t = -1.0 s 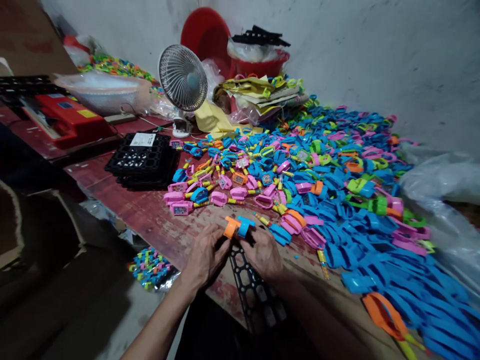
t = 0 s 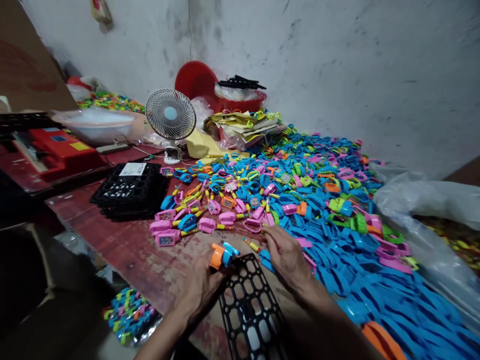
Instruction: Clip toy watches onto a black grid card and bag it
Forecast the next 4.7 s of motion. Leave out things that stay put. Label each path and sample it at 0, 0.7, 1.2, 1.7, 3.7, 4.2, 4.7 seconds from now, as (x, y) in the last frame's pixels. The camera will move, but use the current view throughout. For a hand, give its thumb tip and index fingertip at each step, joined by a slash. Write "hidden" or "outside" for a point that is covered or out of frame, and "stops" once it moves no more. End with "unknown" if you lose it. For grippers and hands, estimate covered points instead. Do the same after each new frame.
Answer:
black grid card: (250, 310) (238, 299) (239, 281) (253, 280) (231, 311) (231, 311) (238, 337)
orange toy watch: (217, 256) (201, 264) (203, 266) (209, 267) (209, 258) stops
blue toy watch: (229, 253) (214, 259) (215, 261) (220, 263) stops
yellow-green toy watch: hidden hidden hidden (237, 212) (275, 204) (291, 268) (276, 269)
left hand: (230, 261)/(230, 269) (208, 270)/(209, 282) (215, 272)/(214, 278) (218, 263)/(219, 255) (230, 184)/(220, 184) (178, 261)/(185, 240) (220, 279)/(221, 270)
right hand: (265, 239)/(254, 235) (234, 202)/(229, 205) (185, 211)/(186, 206) (234, 188)/(241, 194) (264, 204)/(262, 203) (276, 282)/(270, 282) unknown

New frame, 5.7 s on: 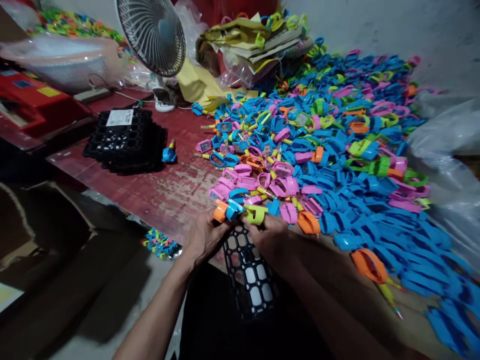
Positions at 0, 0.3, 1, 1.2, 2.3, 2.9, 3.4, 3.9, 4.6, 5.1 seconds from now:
black grid card: (249, 270) (248, 266) (249, 276) (247, 270) (237, 264) (236, 274) (237, 272) (229, 231) (232, 255) (237, 266)
orange toy watch: (220, 211) (219, 209) (223, 214) (222, 211) (198, 211) (201, 215) (198, 212) (203, 219) (203, 219) hidden
blue toy watch: (233, 210) (232, 208) (232, 213) (231, 209) (208, 206) (211, 210) (210, 207) (215, 216) (215, 216) hidden
yellow-green toy watch: (255, 214) (246, 204) (241, 211) (239, 206) (219, 203) (223, 208) (222, 207) (227, 213) (227, 213) hidden
pink toy watch: hidden hidden hidden hidden (261, 192) (242, 209) (236, 205) (241, 212) (243, 212) (229, 202)
blue toy watch: (169, 155) (169, 155) (169, 155) (169, 155) (169, 155) (169, 155) (169, 155) (169, 155) (184, 159) (274, 193)
left hand: (233, 221)/(234, 221) (234, 220)/(235, 221) (251, 224)/(250, 201) (251, 222)/(250, 203) (225, 220)/(219, 201) (226, 220)/(222, 202) (221, 224)/(215, 200) (185, 173)/(184, 158) (177, 163)/(176, 167) (240, 208)/(240, 174)
right hand: (247, 217)/(246, 221) (244, 215)/(241, 217) (248, 222)/(237, 217) (247, 221)/(238, 218) (256, 206)/(255, 200) (238, 214)/(231, 212) (239, 216)/(230, 212) (258, 204)/(245, 202) (195, 160)/(194, 161) (259, 198)/(260, 206)

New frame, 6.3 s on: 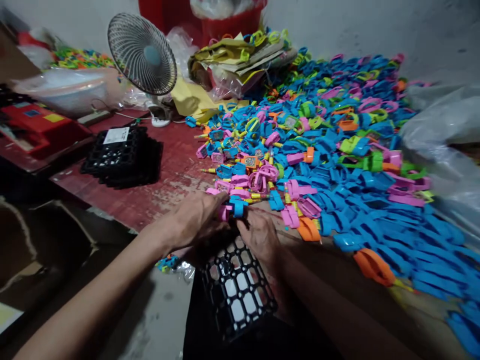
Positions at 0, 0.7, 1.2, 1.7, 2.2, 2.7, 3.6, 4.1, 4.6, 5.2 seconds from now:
black grid card: (237, 285) (236, 276) (240, 278) (236, 275) (238, 269) (246, 272) (247, 266) (254, 255) (254, 258) (265, 262)
orange toy watch: hidden hidden (188, 237) (188, 222) (193, 219) (200, 225) (203, 218) (208, 212) (213, 214) (212, 226)
blue toy watch: hidden hidden hidden (200, 218) (204, 215) (210, 221) (213, 213) (218, 207) (224, 207) (223, 216)
yellow-green toy watch: hidden hidden hidden (213, 215) (215, 211) (221, 216) (225, 209) (228, 203) (233, 204) (233, 215)
pink toy watch: (226, 212) (225, 203) (225, 210) (227, 208) (231, 202) (236, 206) (235, 203) (238, 194) (247, 192) (250, 198)
blue toy watch: (238, 207) (237, 207) (236, 211) (238, 209) (238, 207) (243, 207) (251, 203) (250, 198) (254, 198) (249, 210)
blue toy watch: hidden hidden hidden hidden hidden hidden hidden hidden (250, 223) (229, 240)
left hand: (225, 220)/(224, 208) (231, 219)/(228, 209) (227, 225)/(228, 178) (203, 239)/(204, 223) (201, 236)/(208, 229) (200, 244)/(207, 236) (215, 232)/(214, 230) (217, 232)/(215, 229) (210, 244)/(218, 236) (220, 272)/(198, 207)
right hand: (239, 218)/(233, 219) (243, 223)/(233, 219) (263, 205)/(254, 202) (241, 223)/(229, 221) (238, 222)/(229, 218) (238, 221)/(232, 221) (281, 205)/(281, 214) (273, 190)/(266, 188) (231, 249)/(231, 245) (223, 255)/(219, 258)

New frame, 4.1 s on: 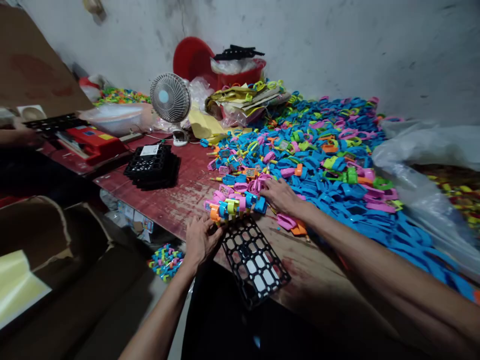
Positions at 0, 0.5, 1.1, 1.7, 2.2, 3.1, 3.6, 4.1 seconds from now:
blue toy watch: hidden (247, 215) (229, 227) (226, 225) (231, 219) (229, 224) (228, 223) (233, 226)
pink toy watch: hidden hidden hidden hidden hidden (291, 194) (246, 224) (240, 224)
left hand: (222, 225)/(221, 224) (217, 232)/(223, 228) (225, 241)/(211, 197) (236, 234)/(212, 189) (238, 222)/(228, 199) (232, 213)/(232, 196) (232, 216)/(234, 196) (241, 215)/(236, 189)
right hand: (270, 195)/(264, 195) (233, 233)/(233, 233) (227, 237)/(224, 241) (234, 240)/(227, 239) (290, 215)/(281, 213) (279, 210)/(279, 210) (241, 231)/(236, 231) (240, 236)/(229, 226)

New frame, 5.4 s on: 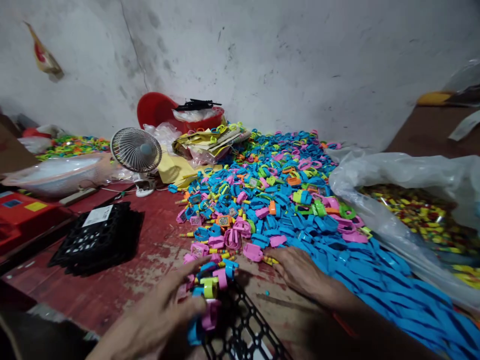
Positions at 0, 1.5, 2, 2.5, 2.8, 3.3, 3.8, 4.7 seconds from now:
black grid card: (244, 328) (240, 337) stops
green toy watch: hidden (323, 279) (316, 295) (310, 308) (302, 327) outside outside outside
small tube with yellow cap: hidden hidden hidden hidden (376, 242) (314, 344) (333, 349) (331, 357)
left hand: (201, 287)/(205, 254) (342, 273)/(331, 273) unknown
right hand: (273, 260)/(268, 262) (375, 257)/(347, 243) (414, 236)/(423, 236) unknown

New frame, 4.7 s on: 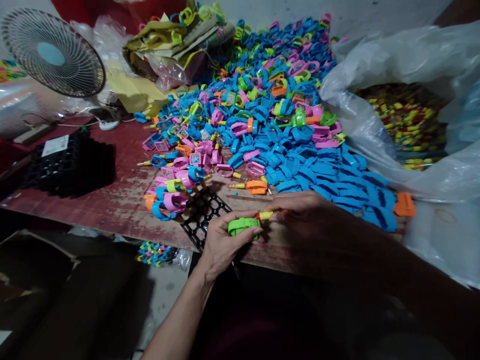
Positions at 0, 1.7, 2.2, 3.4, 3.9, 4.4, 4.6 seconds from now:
green toy watch: (244, 227) (241, 230) (233, 220) (243, 231) (239, 240) (225, 205) (220, 194)
small tube with yellow cap: (266, 215) (263, 227) (261, 212) (266, 225) (266, 243) (229, 216) (218, 208)
left hand: (265, 227)/(260, 216) (255, 234)/(244, 224) (254, 225)/(251, 214) (263, 235)/(256, 229) (266, 242)/(256, 244) (197, 220)/(193, 186) (150, 195)/(158, 178)
right hand: (272, 218)/(265, 230) (260, 222)/(246, 223) (264, 212)/(257, 215) (269, 223)/(263, 234) (271, 242)/(264, 246) unknown

